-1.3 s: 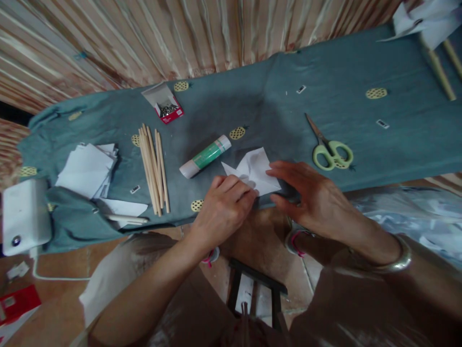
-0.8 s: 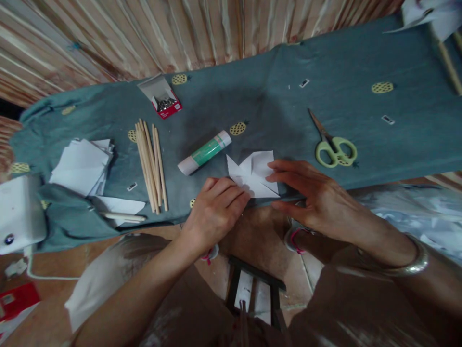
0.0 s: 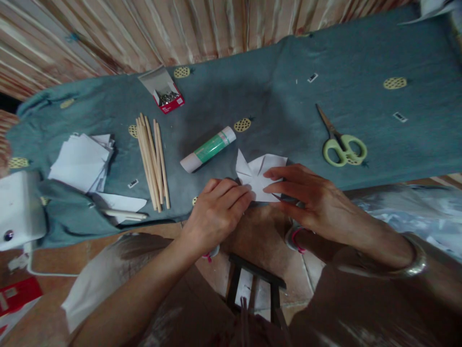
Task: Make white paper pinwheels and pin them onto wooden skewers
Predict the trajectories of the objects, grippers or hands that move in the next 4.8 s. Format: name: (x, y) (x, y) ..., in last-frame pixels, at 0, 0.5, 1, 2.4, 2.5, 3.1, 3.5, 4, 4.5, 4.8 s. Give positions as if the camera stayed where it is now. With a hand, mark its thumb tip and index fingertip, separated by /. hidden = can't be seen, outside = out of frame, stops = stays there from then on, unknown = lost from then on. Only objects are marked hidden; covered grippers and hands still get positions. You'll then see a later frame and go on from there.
left hand: (249, 203)/(254, 197) (255, 203)/(258, 198) (254, 204)/(257, 199) (256, 204)/(260, 197) (256, 204)/(260, 197) (257, 203)/(261, 196) (257, 202)/(262, 196) (255, 200)/(262, 193) (258, 199)/(262, 191) (253, 195)/(258, 188)
right hand: (276, 199)/(263, 198) (275, 193)/(267, 197) (266, 185)/(265, 191) (265, 183)/(258, 184) (266, 183)/(258, 184) (273, 188)/(255, 185) (272, 188)/(257, 183) (273, 188)/(256, 182) (288, 175)/(272, 162) (287, 169)/(274, 150)

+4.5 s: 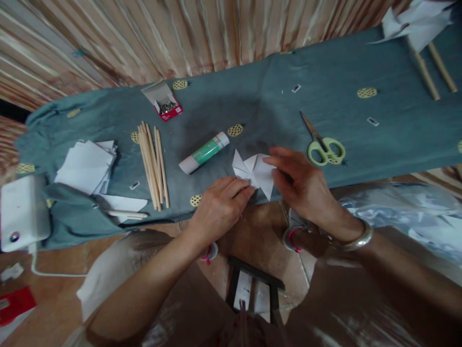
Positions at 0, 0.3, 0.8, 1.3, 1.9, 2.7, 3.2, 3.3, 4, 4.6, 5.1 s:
left hand: (249, 197)/(253, 190) (245, 193)/(250, 187) (244, 187)/(247, 180) (255, 192)/(254, 189) (252, 194)/(252, 193) (254, 197)/(257, 190) (255, 195)/(258, 190) stops
right hand: (275, 174)/(261, 163) (274, 169)/(262, 152) (265, 175)/(264, 163) (274, 179)/(270, 172) (272, 189)/(266, 187) (260, 179)/(259, 183) (260, 180)/(258, 182) (261, 180)/(256, 184) (264, 182)/(251, 184) stops

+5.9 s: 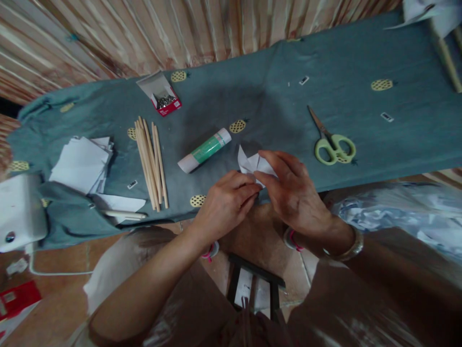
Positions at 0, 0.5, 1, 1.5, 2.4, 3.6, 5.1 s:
white paper pinwheel: (255, 171) (254, 168) (249, 169) (249, 172) (269, 164) (251, 170) (254, 169)
left hand: (258, 194)/(263, 192) (248, 193)/(259, 188) (225, 186)/(238, 180) (225, 183)/(238, 176) (256, 176)/(269, 162) (244, 142)/(255, 132) (239, 166)/(245, 157)
right hand: (267, 185)/(250, 178) (262, 188)/(248, 177) (263, 189)/(246, 173) (261, 195)/(245, 178) (253, 200)/(243, 179) (257, 190)/(250, 178) (271, 181)/(269, 182)

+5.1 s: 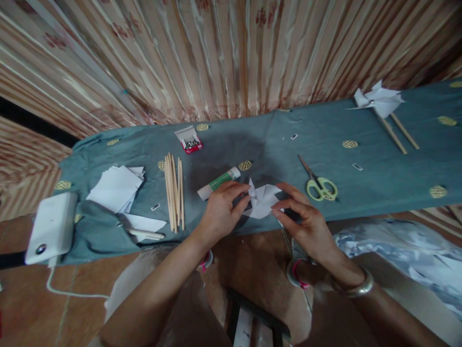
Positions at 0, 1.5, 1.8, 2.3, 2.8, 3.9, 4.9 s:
white paper pinwheel: (260, 200) (274, 205) (276, 204) (276, 204) (277, 204) (276, 204) (279, 210)
left hand: (248, 197)/(253, 190) (281, 209)/(271, 194) (282, 209)/(273, 193) (282, 209)/(274, 194) (286, 211)/(275, 195) (285, 211)/(276, 196) (283, 216)/(276, 195)
right hand: (274, 211)/(272, 212) (287, 218)/(282, 219) (283, 213)/(282, 215) (284, 210)/(283, 213) (283, 209)/(283, 212) (284, 209)/(283, 213) (283, 213)/(282, 183)

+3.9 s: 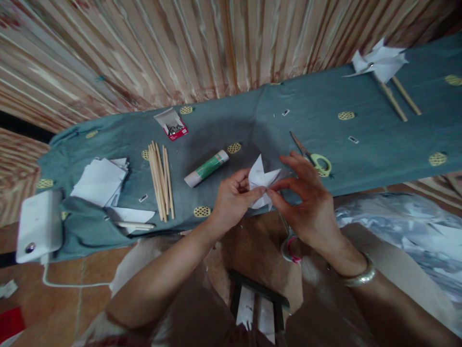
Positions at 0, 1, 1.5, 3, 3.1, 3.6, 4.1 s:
left hand: (272, 190)/(264, 177) (271, 196)/(265, 176) (270, 197)/(265, 176) (267, 199)/(265, 174) (267, 199)/(265, 174) (267, 198)/(264, 175) (264, 195)/(261, 172)
right hand: (272, 189)/(272, 193) (271, 193)/(271, 163) (267, 195)/(268, 169) (265, 192)/(264, 175) (265, 192)/(265, 175) stops

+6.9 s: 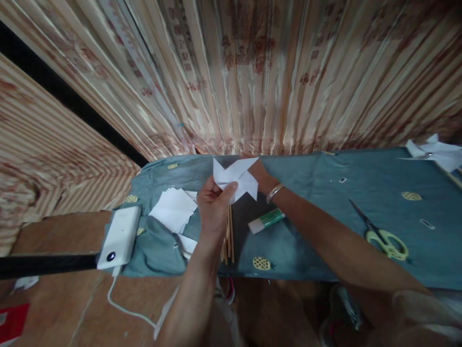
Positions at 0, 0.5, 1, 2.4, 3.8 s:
white paper pinwheel: (236, 180) (243, 180) (241, 178) (311, 201) (318, 214)
small metal thumbtack: hidden hidden hidden (322, 222) (321, 236)
left hand: (241, 183)/(231, 176) (247, 182)/(239, 175) (245, 181)/(235, 173) (316, 206)/(304, 195) (323, 219)/(314, 211)

